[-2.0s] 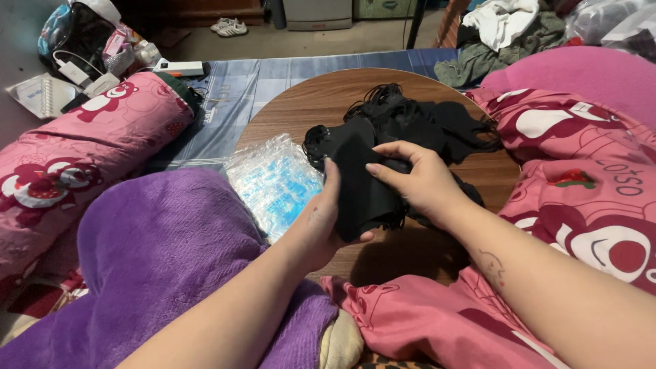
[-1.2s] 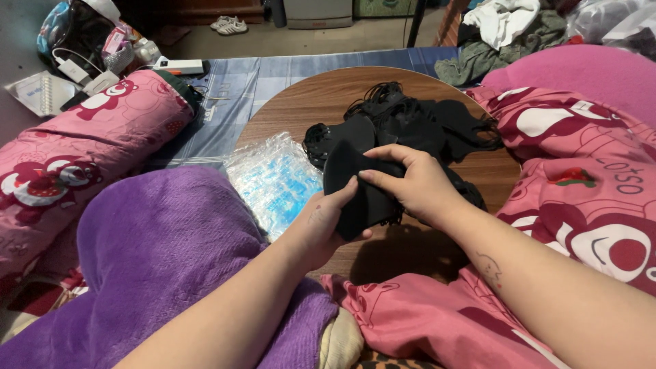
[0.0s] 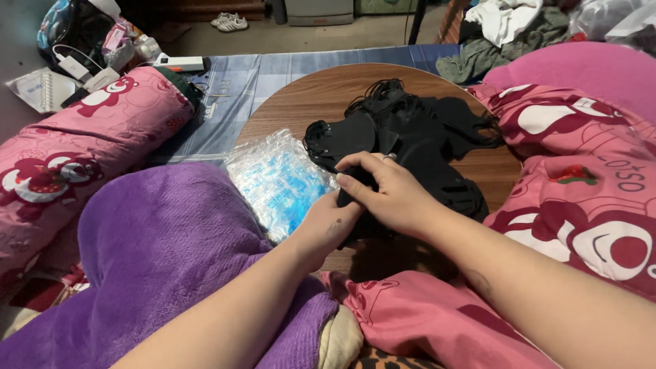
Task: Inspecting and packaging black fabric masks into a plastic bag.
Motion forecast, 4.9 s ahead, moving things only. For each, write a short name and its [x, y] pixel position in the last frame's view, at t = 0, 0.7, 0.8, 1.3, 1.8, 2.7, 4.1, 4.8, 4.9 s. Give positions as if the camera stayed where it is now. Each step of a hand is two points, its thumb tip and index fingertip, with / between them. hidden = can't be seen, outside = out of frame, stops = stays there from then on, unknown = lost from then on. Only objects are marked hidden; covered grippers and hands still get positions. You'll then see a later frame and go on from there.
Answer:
stack of black fabric masks: [362, 205] [340, 179] [334, 178] [342, 183] [345, 187] [346, 189] [359, 192] [362, 203] [363, 203]
black fabric mask: hidden hidden [423, 192] [422, 176] [424, 176] [420, 150] [359, 185] hidden hidden
left hand: [371, 195]/[368, 213] [328, 158]/[338, 185] [323, 155]/[331, 181] [333, 160]/[333, 185] [340, 163]/[338, 186] [338, 165]/[340, 189] [366, 164]/[367, 182] [373, 198]/[366, 209] [377, 193]/[369, 205]
right hand: [339, 176]/[336, 165] [383, 178]/[386, 169] [380, 181]/[389, 161] [410, 190]/[438, 156] [416, 193]/[455, 162] [437, 113]/[441, 112] [368, 150]/[371, 137] [345, 175]/[343, 163] [346, 172]/[343, 163]

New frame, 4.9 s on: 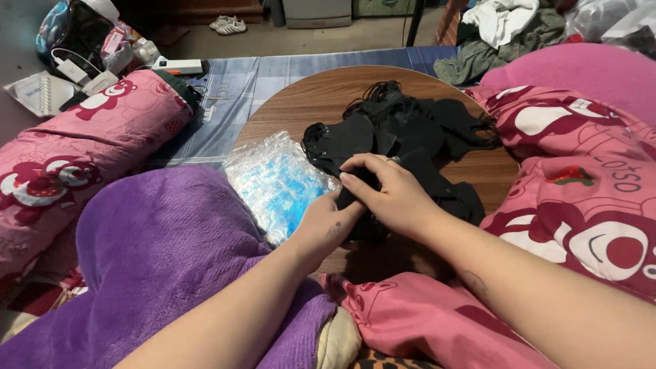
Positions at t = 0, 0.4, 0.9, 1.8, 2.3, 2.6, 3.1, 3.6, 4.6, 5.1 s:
stack of black fabric masks: [362, 205] [360, 198] [331, 174] [335, 184] [336, 185] [340, 188] [356, 193] [356, 189] [359, 201] [362, 201]
black fabric mask: hidden hidden [415, 195] [414, 181] [413, 152] [375, 163] [360, 182] [356, 185] hidden hidden
left hand: [375, 195]/[368, 208] [359, 179]/[357, 198] [315, 160]/[320, 179] [325, 161]/[325, 180] [328, 162]/[326, 182] [348, 156]/[355, 182] [320, 142]/[359, 168] [360, 163]/[362, 182] [375, 201]/[366, 210] [365, 199]/[362, 212]
right hand: [344, 175]/[342, 165] [356, 167]/[363, 146] [376, 181]/[387, 167] [428, 171]/[438, 167] [434, 124]/[441, 113] [381, 150]/[388, 133] [370, 165]/[374, 147] [363, 157]/[369, 133] [349, 162]/[346, 166] [349, 160]/[349, 137]

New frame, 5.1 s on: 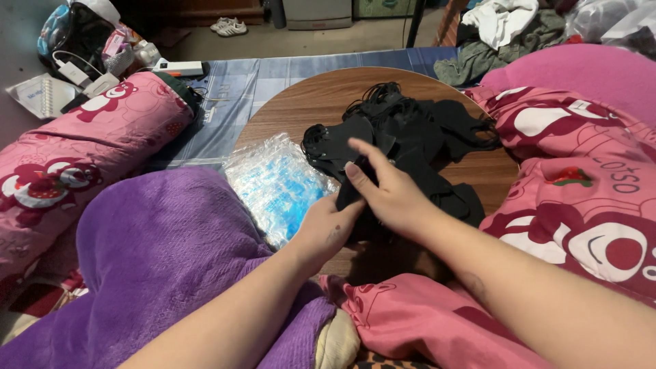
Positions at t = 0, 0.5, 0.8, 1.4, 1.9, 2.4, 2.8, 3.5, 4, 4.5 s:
stack of black fabric masks: [361, 202] [350, 185] [342, 180] [343, 188] [344, 190] [345, 194] [355, 199] [358, 193] [357, 200] [362, 208]
black fabric mask: hidden hidden [416, 200] [411, 186] [410, 170] [398, 145] [362, 183] [358, 188] [356, 195] hidden
left hand: [364, 200]/[362, 213] [348, 159]/[353, 181] [336, 155]/[340, 175] [339, 163]/[337, 185] [342, 166]/[337, 186] [346, 165]/[343, 187] [324, 154]/[358, 170] [360, 168]/[358, 188] [363, 172]/[363, 190] [378, 195]/[370, 207]
right hand: [348, 161]/[348, 139] [367, 186]/[378, 192] [383, 176]/[393, 179] [413, 195]/[439, 169] [426, 154]/[436, 151] [418, 114]/[426, 95] [368, 157]/[372, 139] [365, 168]/[368, 152] [356, 169]/[358, 159] [343, 175]/[341, 161]

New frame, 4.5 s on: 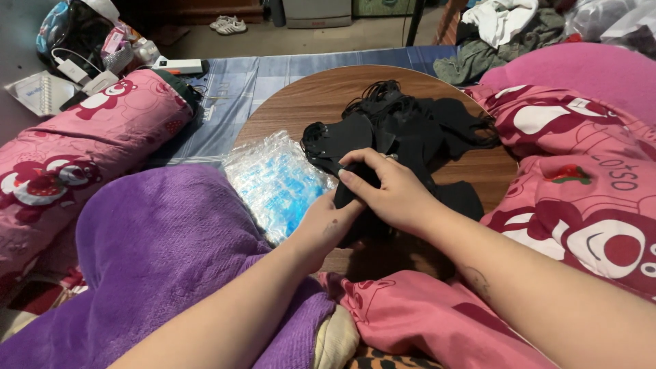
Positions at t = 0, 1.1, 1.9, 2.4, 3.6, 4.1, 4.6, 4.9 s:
stack of black fabric masks: [361, 205] [360, 188] [367, 196] [383, 175] [385, 175] [385, 175] [367, 189] [357, 186]
clear plastic bag: hidden hidden hidden [284, 185] [291, 189] [308, 212] [321, 230] [342, 217]
left hand: [377, 191]/[369, 204] [360, 172]/[358, 198] [373, 184]/[365, 208] [346, 173]/[337, 206] [317, 236]/[305, 236] [323, 205]/[307, 223] [343, 200]/[344, 180] [347, 190]/[350, 177]
right hand: [342, 172]/[340, 158] [365, 179]/[366, 175] [365, 182]/[363, 183] [382, 159]/[381, 157] [384, 157]/[385, 159] [385, 157]/[386, 158] [365, 157]/[353, 162] [365, 157]/[351, 162]

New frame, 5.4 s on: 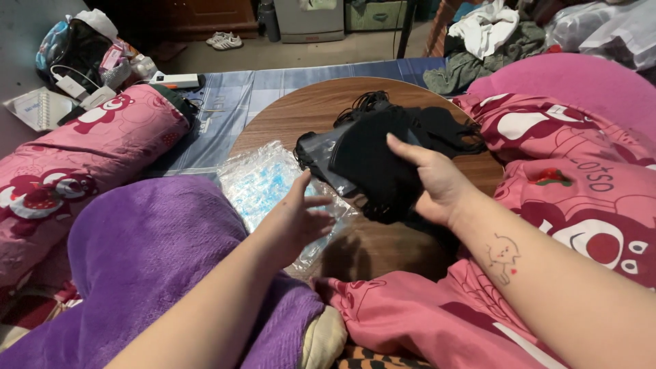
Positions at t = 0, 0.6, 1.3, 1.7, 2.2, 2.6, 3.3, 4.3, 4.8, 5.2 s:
stack of black fabric masks: [375, 164] [369, 202] [380, 201] [380, 203] [386, 196] [391, 192] [362, 197] [347, 208] [344, 209] [345, 215]
clear plastic bag: [333, 162] [321, 179] [325, 194] [325, 181] [335, 191] [335, 182] [315, 145] [349, 149] [348, 151] [352, 155]
left hand: [311, 171]/[332, 202] [311, 174]/[307, 167] [310, 171]/[306, 183] [284, 174]/[300, 184] [313, 181]/[319, 186] [295, 182]/[312, 195] [290, 154]/[304, 150] [326, 168]/[338, 174] [325, 166]/[338, 180] [328, 170]/[338, 190]
right hand: [380, 134]/[373, 145] [363, 179]/[360, 181] [374, 179]/[372, 181] [378, 180]/[376, 183] [378, 176]/[375, 175] [384, 173]/[384, 168] [359, 180]/[368, 178] [357, 207]/[355, 198] [354, 212]/[352, 201] [355, 216]/[352, 207]

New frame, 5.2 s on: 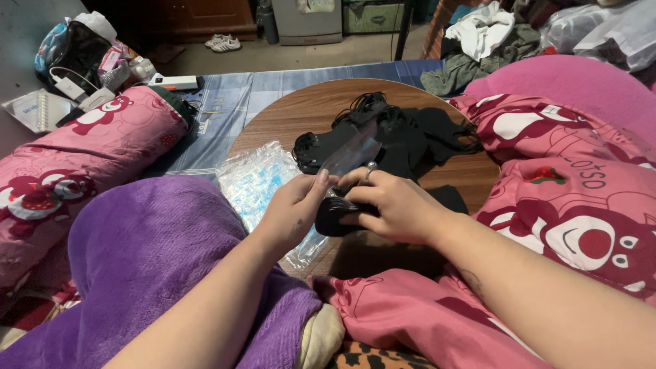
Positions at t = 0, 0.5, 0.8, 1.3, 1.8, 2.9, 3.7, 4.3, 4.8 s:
stack of black fabric masks: [343, 213] [343, 214] [350, 215] [358, 211] [371, 203] [360, 191] [354, 180] [359, 203] [360, 207]
clear plastic bag: [351, 154] [345, 169] [347, 172] [336, 156] [332, 163] [348, 169] [359, 176] [377, 202] [376, 202]
left hand: [327, 168]/[336, 189] [328, 172]/[339, 184] [331, 172]/[342, 184] [327, 170]/[337, 169] [339, 184]/[350, 172] [365, 196]/[372, 174] [411, 224]/[411, 191] [320, 175]/[320, 190] [337, 178]/[329, 194]
right hand: [354, 215]/[351, 205] [354, 217]/[352, 207] [357, 215]/[358, 207] [353, 190]/[350, 186] [361, 181]/[362, 191] [356, 182]/[356, 184] [383, 172]/[377, 179] [359, 197]/[355, 184] [361, 201]/[359, 192]

